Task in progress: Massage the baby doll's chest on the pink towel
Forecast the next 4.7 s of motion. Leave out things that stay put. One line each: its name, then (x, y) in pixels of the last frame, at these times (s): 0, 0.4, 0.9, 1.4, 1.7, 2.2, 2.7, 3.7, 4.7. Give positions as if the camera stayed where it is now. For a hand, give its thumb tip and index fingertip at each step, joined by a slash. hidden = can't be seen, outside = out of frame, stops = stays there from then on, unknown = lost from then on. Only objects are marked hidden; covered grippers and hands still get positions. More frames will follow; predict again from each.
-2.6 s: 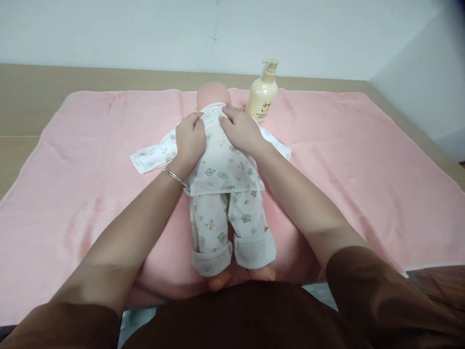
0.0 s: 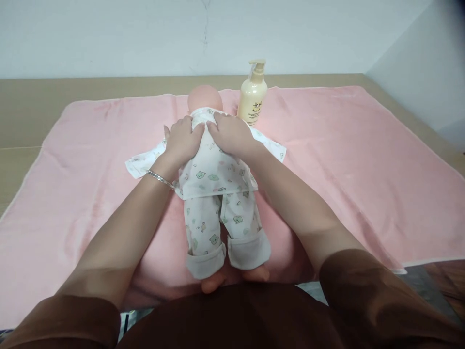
left hand: (200, 124)/(200, 125) (205, 124)/(204, 132) (201, 123)/(199, 136) (202, 129)/(206, 137) (196, 124)/(200, 132) (199, 126)/(199, 130) (195, 114)/(200, 127) (202, 129)/(198, 128) (176, 100)/(186, 116)
right hand: (208, 121)/(214, 123) (209, 120)/(215, 111) (208, 128)/(217, 139) (207, 121)/(218, 127) (205, 134)/(214, 132) (206, 124)/(214, 114) (207, 121)/(217, 136) (207, 120)/(218, 125) (191, 144)/(184, 132)

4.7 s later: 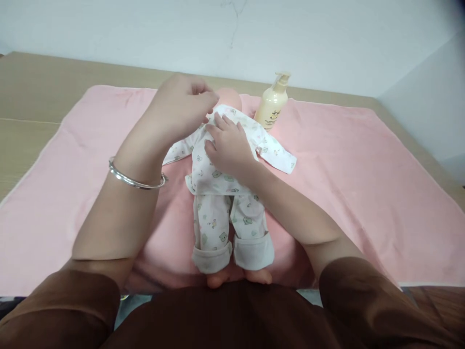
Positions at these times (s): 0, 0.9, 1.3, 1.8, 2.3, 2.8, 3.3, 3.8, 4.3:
left hand: (210, 97)/(216, 113) (159, 33)/(174, 36) (170, 41)/(189, 45) (215, 25)/(255, 46) (250, 38)/(265, 69) (251, 43)/(269, 69) (250, 51)/(261, 68) (206, 51)/(232, 57) (143, 10)/outside
right hand: (210, 140)/(204, 128) (216, 132)/(209, 104) (219, 122)/(206, 101) (295, 69)/(310, 10) (262, 89)/(260, 66) (262, 90)/(259, 67) (255, 96)/(259, 67) (253, 102)/(267, 67) (252, 103)/(262, 72)

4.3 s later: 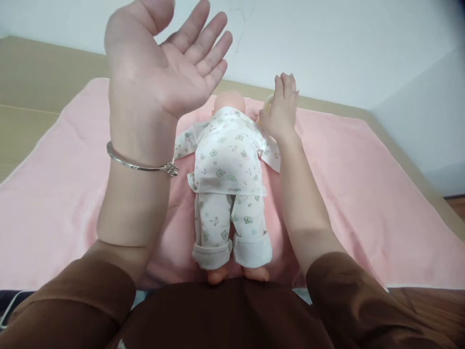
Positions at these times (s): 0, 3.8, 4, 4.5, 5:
left hand: (166, 12)/(213, 4) (205, 55)/(230, 78) (204, 84)/(217, 98) (215, 102)/(220, 117) (218, 111)/(220, 123)
right hand: (256, 107)/(266, 79) (219, 109)/(200, 78) (216, 123)/(203, 133) (221, 134)/(230, 118) (233, 120)/(233, 116)

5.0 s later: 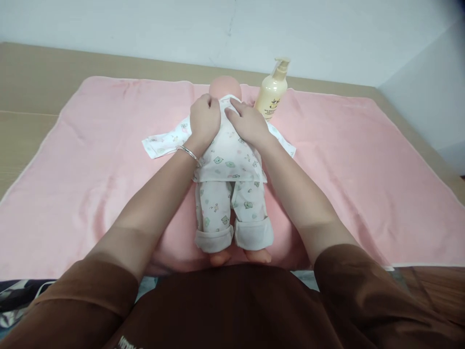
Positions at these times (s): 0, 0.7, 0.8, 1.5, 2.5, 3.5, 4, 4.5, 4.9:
left hand: (212, 99)/(215, 111) (207, 100)/(212, 111) (206, 101)/(212, 111) (216, 109)/(218, 113) (222, 117)/(220, 122) unknown
right hand: (228, 107)/(228, 103) (231, 106)/(235, 105) (228, 114)/(236, 108) (225, 118)/(229, 113) (226, 111)/(232, 110) (226, 112)/(231, 108) (228, 113)/(231, 105) (231, 117)/(231, 114) (236, 111)/(235, 118)

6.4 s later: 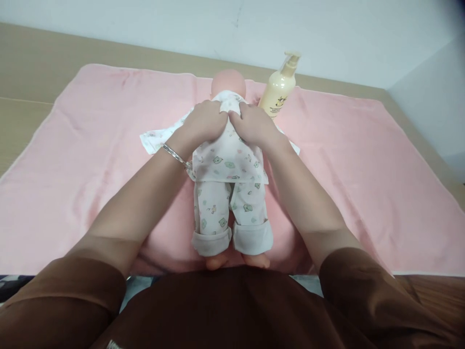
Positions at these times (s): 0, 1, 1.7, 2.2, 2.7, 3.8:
left hand: (222, 114)/(224, 121) (206, 81)/(207, 88) (201, 70)/(205, 67) (206, 75)/(215, 66) (221, 33)/(248, 51) (251, 20)/(273, 42)
right hand: (231, 111)/(237, 114) (225, 112)/(222, 107) (216, 125)/(216, 108) (216, 122)/(212, 110) (286, 63)/(306, 1) (269, 80)/(276, 40)

